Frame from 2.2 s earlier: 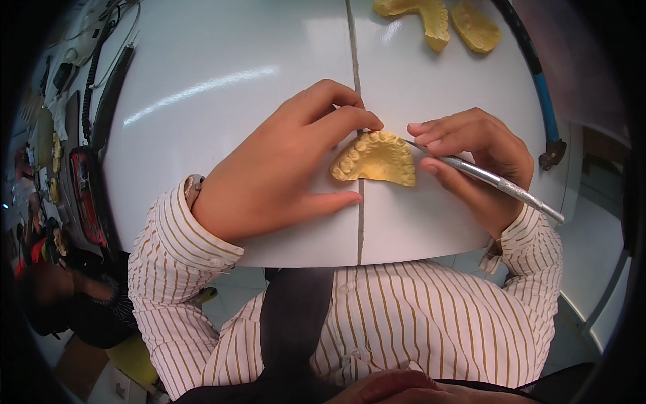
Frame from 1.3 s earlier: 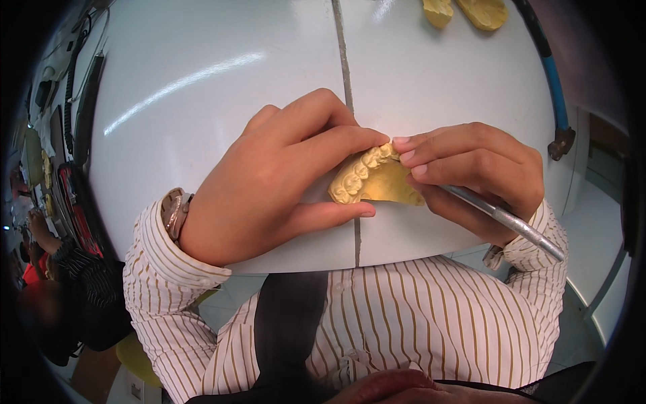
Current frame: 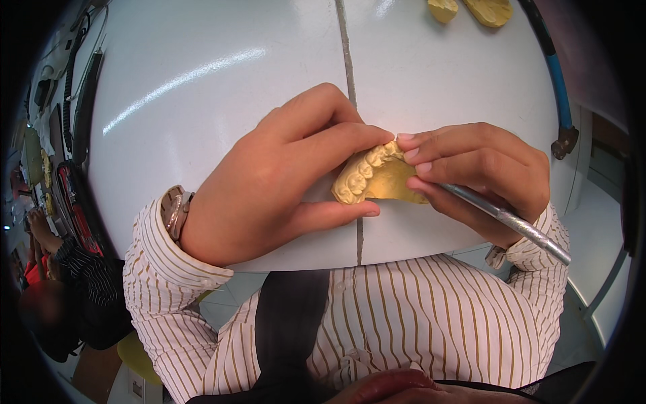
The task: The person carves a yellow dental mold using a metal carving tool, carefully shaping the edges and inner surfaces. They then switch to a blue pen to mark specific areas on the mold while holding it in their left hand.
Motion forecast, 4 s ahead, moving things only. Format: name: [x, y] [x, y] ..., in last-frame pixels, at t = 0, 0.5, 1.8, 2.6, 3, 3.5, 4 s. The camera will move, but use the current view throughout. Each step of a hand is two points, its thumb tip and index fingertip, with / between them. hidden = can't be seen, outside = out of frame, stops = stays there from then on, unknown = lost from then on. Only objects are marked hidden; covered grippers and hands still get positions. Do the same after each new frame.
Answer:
yellow upper dental mold with full palate: [380, 174] [378, 175] [375, 170] [373, 169] [376, 166] [361, 109] [361, 109]
metal carving tool: [497, 213] [493, 222] [487, 193] [480, 208] [488, 198] [463, 164] hidden
left hand: [366, 214]/[391, 139] [366, 215]/[391, 140] [364, 214]/[384, 120] [360, 214]/[382, 122] [362, 211]/[386, 117] [340, 186]/[315, 71] [337, 153]/[305, 70]
right hand: [417, 186]/[432, 174] [416, 192]/[430, 180] [421, 175]/[441, 161] [416, 177]/[426, 166] [420, 166]/[435, 157] [437, 125]/[438, 113] [430, 78]/[406, 59]

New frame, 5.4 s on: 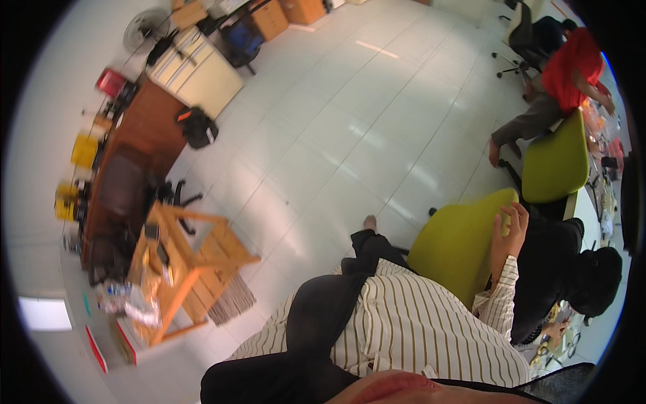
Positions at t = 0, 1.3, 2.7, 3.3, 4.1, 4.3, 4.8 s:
yellow U-shaped lower dental mold: hidden hidden [594, 129] [589, 150] [598, 147] [598, 144] [602, 126]
left hand: [319, 240]/[313, 231] [489, 38]/[489, 40] [571, 89]/[578, 92] [568, 91]/[576, 94] [569, 90]/[576, 92] [569, 90]/[576, 93] [588, 88]/[592, 92]
right hand: [501, 217]/[505, 210] [507, 143]/[509, 147] [590, 124]/[592, 127] [588, 148]/[589, 153] [597, 143]/[597, 150] [598, 141]/[598, 147] [601, 123]/[603, 127]

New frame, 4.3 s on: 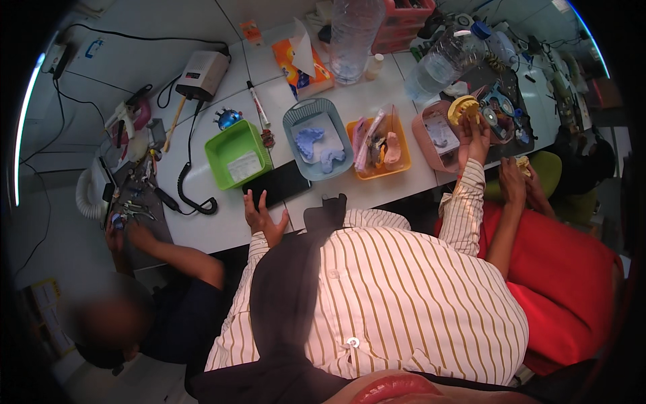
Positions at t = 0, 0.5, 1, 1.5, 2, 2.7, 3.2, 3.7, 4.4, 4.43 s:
yellow U-shaped lower dental mold: [463, 109] [450, 109] [345, 139] [300, 157] [304, 168] [321, 216] [348, 310] [346, 319] [319, 190] [315, 186]
left hand: [284, 211]/[263, 191] [281, 187]/[272, 164] [333, 152]/[328, 109] [287, 179]/[278, 135] [293, 189]/[282, 143] [304, 220]/[317, 196] [343, 346]/[346, 295] [342, 353]/[342, 301] [308, 180]/[327, 172] [302, 177]/[321, 168]
right hand: [472, 119]/[477, 114] [460, 121]/[472, 116] [359, 154]/[376, 124] [320, 169]/[329, 139] [319, 180]/[328, 143] [333, 224]/[336, 205] [362, 321]/[363, 305] [362, 332]/[361, 313] [391, 173]/[403, 151] [413, 165]/[424, 146]

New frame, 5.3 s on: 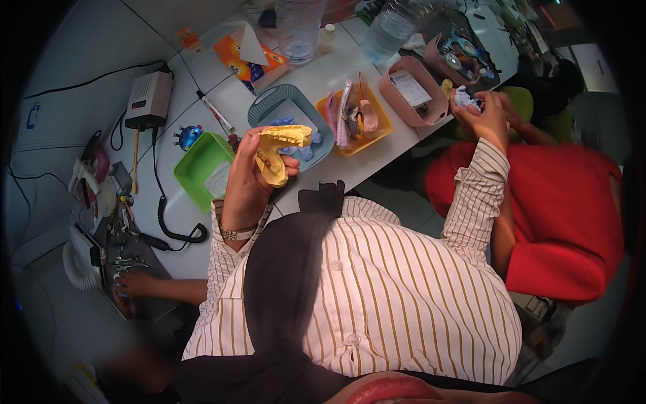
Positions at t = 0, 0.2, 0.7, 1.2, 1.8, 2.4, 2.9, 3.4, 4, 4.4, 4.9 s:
yellow U-shaped lower dental mold: [277, 147] [279, 141] [279, 143] [293, 152] [268, 156] [245, 163] [254, 148] [239, 158] [242, 167] [244, 156] [260, 152]
pale blue dental mold: [465, 99] [465, 99] [466, 97] [468, 89] [401, 66] [333, 71] stops
blue pen: hidden hidden hidden hidden hidden hidden hidden hidden hidden outside [467, 12]
left hand: [251, 136]/[272, 130] [250, 128]/[277, 124] [253, 129]/[289, 120] [266, 136]/[306, 131] [238, 142]/[276, 129] [219, 158]/[248, 137] [228, 142]/[257, 125] [214, 156]/[239, 136] [217, 169]/[238, 145] [215, 158]/[243, 132] [222, 140]/[270, 122]
right hand: [459, 106]/[479, 96] [454, 105]/[477, 92] [452, 98]/[470, 93] [454, 90]/[473, 86] [391, 74]/[396, 56] [333, 88]/[336, 59] [327, 68]/[330, 58] outside outside outside [520, 7]/outside

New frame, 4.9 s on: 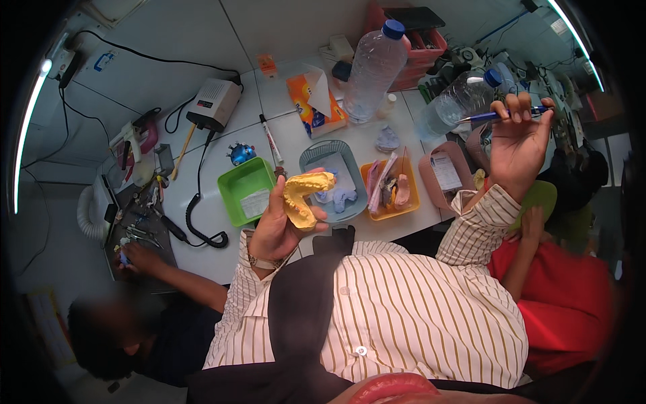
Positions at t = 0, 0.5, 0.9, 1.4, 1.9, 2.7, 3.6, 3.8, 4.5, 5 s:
yellow U-shaped lower dental mold: [303, 194] [289, 218] [299, 219] [338, 212] [355, 203] [342, 191] [341, 188] [340, 187] stops
blue pen: [507, 114] [423, 165] [432, 160] [432, 141] [434, 195] [418, 198] [420, 195] stops
left hand: [275, 172]/[319, 171] [256, 195]/[307, 187] [271, 202]/[319, 189] [334, 225]/[355, 177] [346, 209]/[371, 178] [354, 212]/[349, 158] [344, 210]/[349, 157] [342, 209]/[348, 156] [339, 209]/[344, 154] [341, 207]/[341, 155]
right hand: [553, 112]/[540, 102] [484, 116]/[467, 144] [484, 112]/[462, 122] [476, 131]/[438, 131] [401, 203]/[409, 181] [376, 194]/[382, 180] [377, 187]/[382, 174] stops

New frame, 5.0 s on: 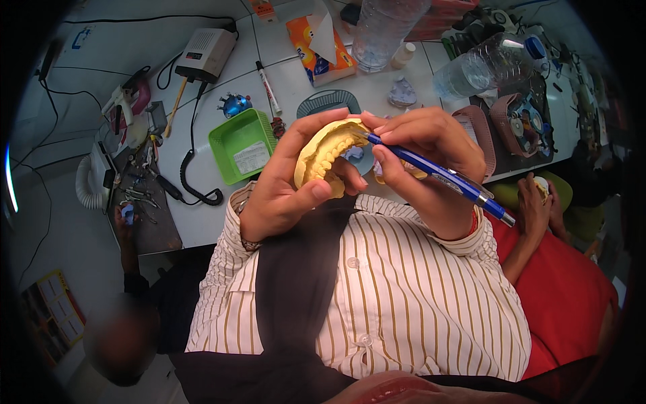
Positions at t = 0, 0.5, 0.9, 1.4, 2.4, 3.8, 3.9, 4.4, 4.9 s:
yellow U-shaped lower dental mold: [327, 150] [323, 154] [319, 165] [321, 173] [335, 168] [358, 165] [356, 165] [335, 175] [322, 199]
blue pen: [436, 171] [437, 172] [437, 183] [439, 191] [445, 184] [453, 187] [450, 187] [477, 218] [459, 231]
left hand: [327, 184]/[339, 110] [317, 180]/[335, 113] [308, 190]/[332, 123] [303, 192]/[331, 128] [301, 163]/[348, 127] [325, 147]/[372, 118] [323, 148]/[369, 118] [305, 210]/[333, 104] [321, 275]/[295, 113]
right hand: [381, 150]/[388, 138] [380, 147]/[387, 137] [377, 160]/[384, 152] [379, 168]/[385, 161] [387, 162]/[397, 155] [406, 164]/[415, 156] [404, 165]/[412, 156] [414, 201]/[421, 193] [397, 213]/[407, 206]

